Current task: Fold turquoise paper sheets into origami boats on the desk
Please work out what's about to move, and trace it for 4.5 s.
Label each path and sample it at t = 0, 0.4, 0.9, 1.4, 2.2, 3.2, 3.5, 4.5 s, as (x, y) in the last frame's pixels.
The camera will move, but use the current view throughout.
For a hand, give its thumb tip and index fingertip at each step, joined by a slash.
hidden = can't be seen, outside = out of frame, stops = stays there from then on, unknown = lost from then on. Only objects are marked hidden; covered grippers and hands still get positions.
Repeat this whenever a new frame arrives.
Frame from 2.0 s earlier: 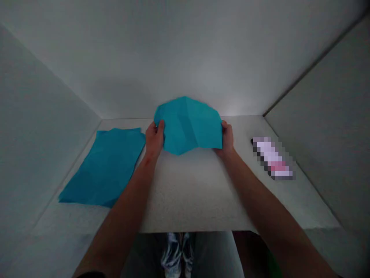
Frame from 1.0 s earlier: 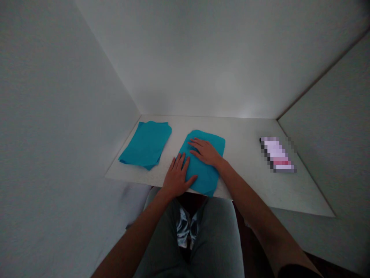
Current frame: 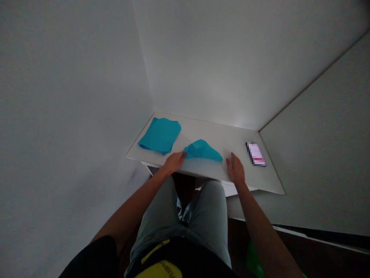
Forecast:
turquoise paper sheet: (202, 151) (165, 125) (164, 139) (164, 140) (164, 137) (202, 160) (204, 170) (196, 162)
left hand: (185, 155)/(186, 155) (153, 121)/(156, 113) (167, 157)/(165, 148) (173, 149)/(166, 138) (165, 151)/(169, 147) (182, 175)/(191, 161) (185, 173)/(191, 172) (198, 158)/(199, 149)
right hand: (228, 159)/(230, 153) (225, 160)/(227, 155) (225, 160)/(226, 157) (224, 160)/(225, 158) (224, 160)/(226, 157) (216, 171)/(212, 162) (219, 195)/(216, 170) (206, 166)/(205, 159)

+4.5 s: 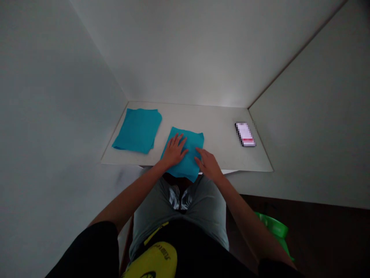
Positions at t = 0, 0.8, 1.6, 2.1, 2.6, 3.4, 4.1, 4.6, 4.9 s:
turquoise paper sheet: (184, 153) (189, 140) (190, 138) (189, 136) (188, 137) (190, 155) (190, 145) (188, 144) (187, 145)
left hand: (186, 149)/(186, 138) (189, 133)/(185, 122) (191, 145)/(187, 133) (187, 142)/(187, 131) (181, 146)/(178, 134) (169, 166)/(177, 155) (173, 146)/(171, 151) (168, 144)/(167, 150) (167, 143)/(166, 148)
right hand: (195, 157)/(194, 149) (187, 130)/(192, 122) (188, 126)/(198, 118) (182, 136)/(185, 129) (192, 149)/(196, 136) (205, 171)/(200, 158) (206, 145)/(209, 141) (200, 157)/(207, 139) (203, 153)/(205, 145)

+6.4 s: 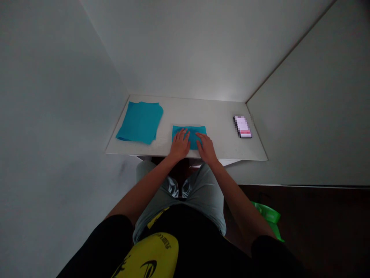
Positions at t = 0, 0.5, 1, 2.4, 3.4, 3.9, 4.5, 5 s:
turquoise paper sheet: (190, 137) (190, 137) (191, 141) (188, 141) (191, 143) (193, 142) (191, 145) (188, 144)
left hand: (189, 142)/(190, 133) (190, 141)/(185, 129) (183, 141)/(184, 134) (187, 154)/(184, 140) (189, 146)/(189, 143) (189, 146)/(193, 144) (188, 152)/(189, 146) (184, 150)/(185, 145)
right hand: (197, 141)/(194, 133) (190, 138)/(193, 129) (194, 157)/(198, 140) (191, 144)/(192, 135) (195, 144)/(195, 139) (197, 143)/(197, 137) (195, 146)/(195, 143) (192, 150)/(193, 145)

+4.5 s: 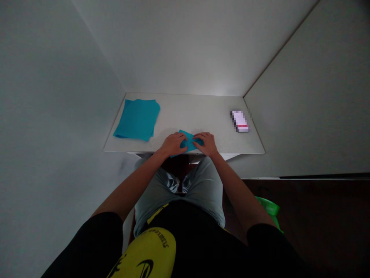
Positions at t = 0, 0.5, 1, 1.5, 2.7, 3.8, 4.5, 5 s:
turquoise paper sheet: (189, 141) (186, 139) (186, 140) (182, 137) (185, 139) (185, 150) stops
left hand: (186, 147)/(187, 141) (182, 146)/(183, 141) (183, 142)/(188, 140) (190, 151)/(190, 141) (171, 134)/(169, 137) (167, 152)/(173, 147) (173, 146)/(171, 136) (174, 147)/(180, 141)
right hand: (193, 142)/(193, 139) (190, 145)/(191, 140) (195, 140)/(194, 132) (189, 145)/(182, 137) (201, 135)/(205, 138) (200, 154)/(195, 147) (197, 144)/(196, 135) (196, 144)/(191, 143)

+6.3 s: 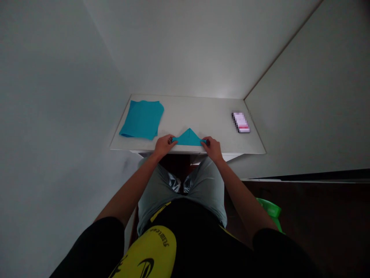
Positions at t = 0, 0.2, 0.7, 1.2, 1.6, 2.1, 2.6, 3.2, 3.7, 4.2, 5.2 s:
turquoise paper sheet: (189, 138) (189, 140) (190, 144) (191, 144) (193, 145) (193, 145) (193, 144) (196, 143) (194, 140) (192, 146) (193, 145)
left hand: (177, 141)/(175, 140) (177, 142)/(176, 143) (177, 150)/(178, 150) (181, 151)/(181, 147) (188, 152)/(191, 143) (189, 152)/(191, 143) (192, 151)/(190, 142) (189, 144)/(192, 137) (185, 140)/(189, 132) (183, 146)/(185, 145) (185, 141)/(187, 137)
right hand: (201, 141)/(201, 140) (201, 143)/(200, 143) (202, 152)/(201, 149) (202, 149)/(200, 148) (201, 153)/(200, 148) (200, 150)/(201, 144) (201, 147)/(200, 144) (197, 142)/(200, 132) (203, 143)/(199, 135) (201, 149)/(199, 147) (203, 144)/(202, 139)

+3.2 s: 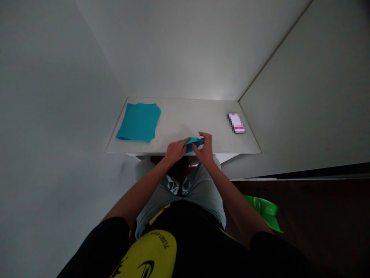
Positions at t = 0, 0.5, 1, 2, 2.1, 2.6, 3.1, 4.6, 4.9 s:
left hand: (186, 145)/(189, 138) (182, 141)/(186, 134) (181, 147)/(182, 146) (182, 143)/(184, 138) (183, 145)/(189, 139) (184, 157)/(188, 143) (184, 136)/(185, 134) (189, 148)/(188, 139) (189, 150)/(189, 141)
right hand: (194, 143)/(197, 133) (200, 143)/(196, 136) (199, 150)/(197, 148) (200, 145)/(199, 140) (198, 147)/(193, 140) (195, 161)/(194, 146) (199, 138)/(197, 136) (199, 143)/(200, 136) (196, 148)/(196, 142)

